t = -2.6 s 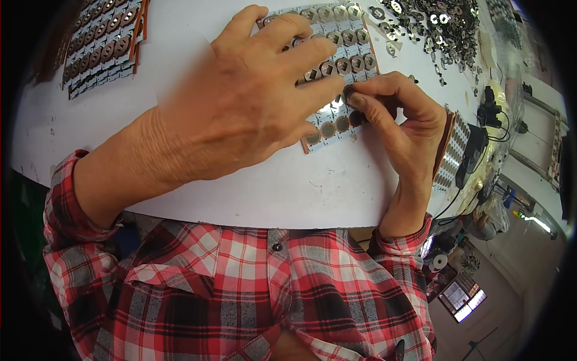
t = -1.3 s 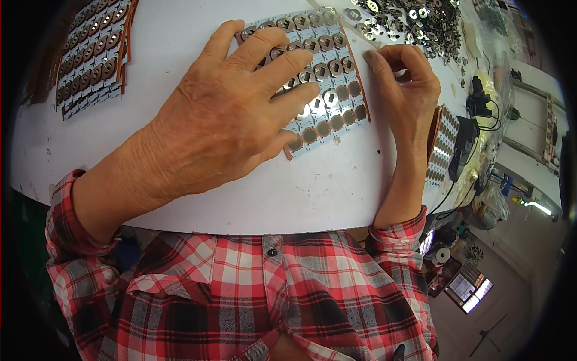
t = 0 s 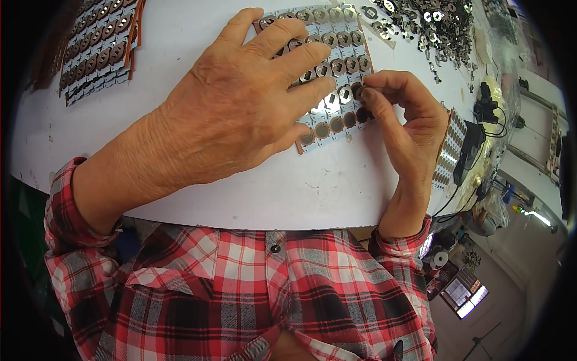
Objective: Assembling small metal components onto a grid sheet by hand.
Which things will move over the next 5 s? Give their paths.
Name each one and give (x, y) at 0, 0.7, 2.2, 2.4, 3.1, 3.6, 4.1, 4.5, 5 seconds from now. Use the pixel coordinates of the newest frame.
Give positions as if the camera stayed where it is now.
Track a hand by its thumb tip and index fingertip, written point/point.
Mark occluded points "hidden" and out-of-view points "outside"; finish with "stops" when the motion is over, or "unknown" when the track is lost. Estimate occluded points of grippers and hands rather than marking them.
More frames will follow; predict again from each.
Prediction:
grid sheet with metal clips: (317, 72) (317, 72) (317, 72) (317, 72) (317, 72) (324, 55) stops
small round metal clip: (360, 92) (359, 94) (367, 98) (366, 96) (364, 72) stops
small round metal clip: (408, 79) (408, 79) (408, 79) (408, 79) (405, 78) (384, 99) (322, 121) (316, 126) (312, 122)
right hand: (367, 93)/(366, 81) (369, 90)/(364, 80) (371, 99)/(372, 88) (369, 98)/(369, 87) (410, 86)/(413, 75) (397, 93)/(389, 86) (333, 112)/(331, 99) (331, 116)/(329, 105) (325, 118)/(325, 106)

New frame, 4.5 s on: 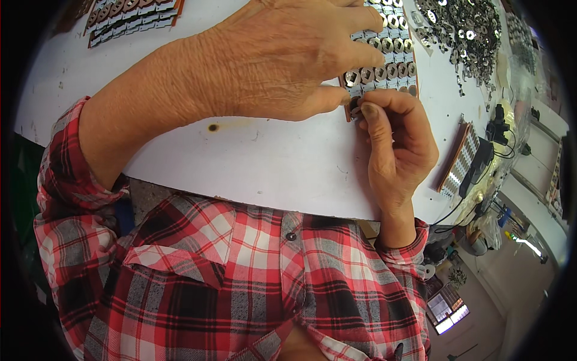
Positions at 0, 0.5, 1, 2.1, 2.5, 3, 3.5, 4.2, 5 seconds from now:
small round metal clip: (357, 110) (354, 106) (354, 107) (349, 101) stops
small round metal clip: hidden hidden hidden (396, 91) (388, 99) (381, 95) (368, 102) (367, 98) (361, 102)
left hand: (352, 97)/(381, 54) (354, 98)/(384, 54) (360, 79)/(389, 44) (357, 80)/(388, 47) (347, 90)/(376, 49) (345, 98)/(377, 46) (342, 100)/(374, 45) (348, 60)/(381, 27) (367, 78)/(419, 71)
right hand: (369, 105)/(368, 93) (362, 106)/(365, 94) (367, 109)/(366, 98) (402, 92)/(401, 68) (393, 102)/(396, 93) (385, 97)/(380, 81) (377, 105)/(375, 94) (374, 102)/(375, 89) (366, 111)/(363, 98)

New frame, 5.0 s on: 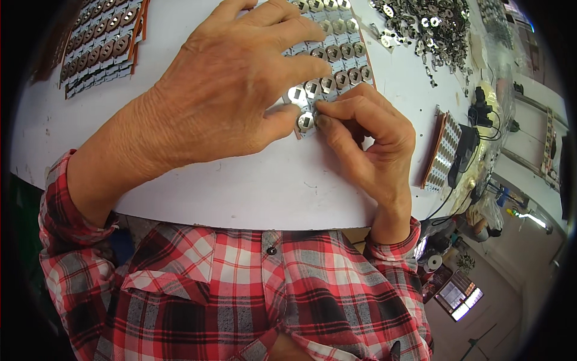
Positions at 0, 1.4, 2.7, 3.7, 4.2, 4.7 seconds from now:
small round metal clip: hidden (385, 40) (340, 103) (327, 105) stops
left hand: (319, 91)/(366, 75) (275, 93)/(326, 66) (285, 99)/(321, 59) (307, 91)/(344, 61) (285, 109)/(316, 50) (286, 105)/(316, 54)
right hand: (329, 122)/(322, 111) (392, 47)/(388, 35) (354, 96)/(345, 86) (338, 106)/(334, 92) (345, 109)/(340, 100) (394, 58)/(392, 44)

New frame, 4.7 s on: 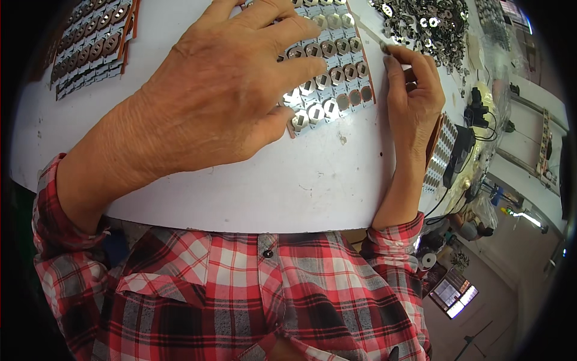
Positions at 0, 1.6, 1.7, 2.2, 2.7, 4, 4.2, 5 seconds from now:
small round metal clip: (386, 50) (351, 111) (352, 106) (348, 106) stops
small round metal clip: hidden hidden hidden hidden hidden (391, 89) (390, 92) (363, 104)
left hand: (288, 105)/(320, 54) (312, 96)/(353, 71) (314, 94)/(354, 71) (314, 99)/(358, 74) (309, 98)/(358, 68) (295, 106)/(341, 64) (294, 110)/(339, 66) unknown
right hand: (396, 62)/(394, 48) (357, 101)/(357, 104) (354, 97)/(354, 98) (356, 110)/(357, 98) (379, 88)/(375, 77) (393, 79)/(396, 77) (394, 84)/(397, 85) (372, 105)/(367, 93)

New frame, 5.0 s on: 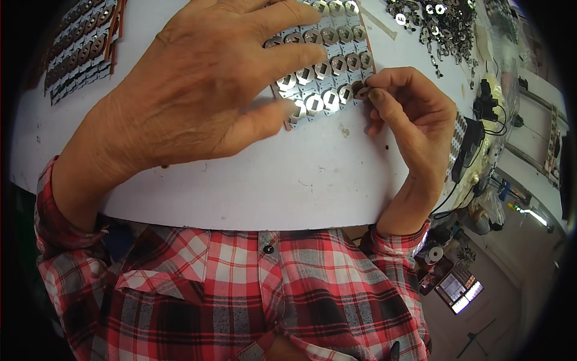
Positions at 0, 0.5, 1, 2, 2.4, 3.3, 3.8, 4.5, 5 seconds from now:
small round metal clip: (364, 92) (360, 92) (363, 91) (352, 98) (354, 92) stops
small round metal clip: hidden hidden hidden hidden hidden (402, 64) (389, 78) (368, 86) (368, 86)
right hand: (375, 93)/(368, 80) (375, 94)/(369, 84) (380, 96)/(372, 84) (364, 101)/(356, 92) (405, 39)/(406, 18) (399, 69)/(402, 59) (397, 74)/(397, 67) (373, 89)/(377, 79) (370, 89)/(371, 80)

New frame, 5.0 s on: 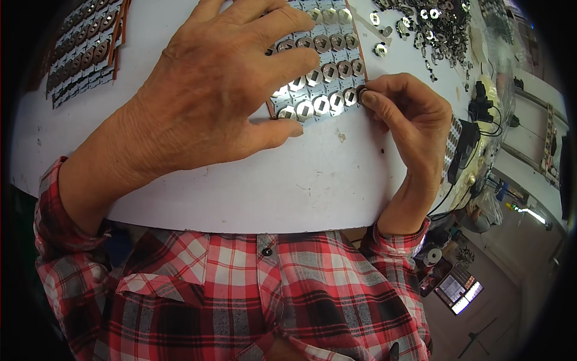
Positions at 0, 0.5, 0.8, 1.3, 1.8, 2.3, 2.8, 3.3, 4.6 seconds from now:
grid sheet with metal clips: (308, 46) (308, 46) (308, 46) (321, 56) (103, 9) (95, 14) (86, 8) stops
grid sheet with bare round pads: (453, 147) (453, 147) (453, 147) (459, 151) (314, 120) (285, 114) (294, 117) (343, 108) (354, 115)
small round metal clip: hidden hidden hidden hidden hidden (387, 33) (407, 55) (398, 70) (344, 69)
left hand: (282, 126)/(303, 58) (263, 113)/(308, 62) (274, 116)/(335, 23) (297, 103)/(343, 5) unknown
right hand: (365, 96)/(366, 87) (367, 104)/(366, 87) (425, 142)/(460, 132) (428, 153)/(464, 148) (275, 178)/(346, 108) (381, 73)/(387, 45) (405, 53)/(398, 53) (404, 70)/(399, 53) (350, 78)/(343, 59)

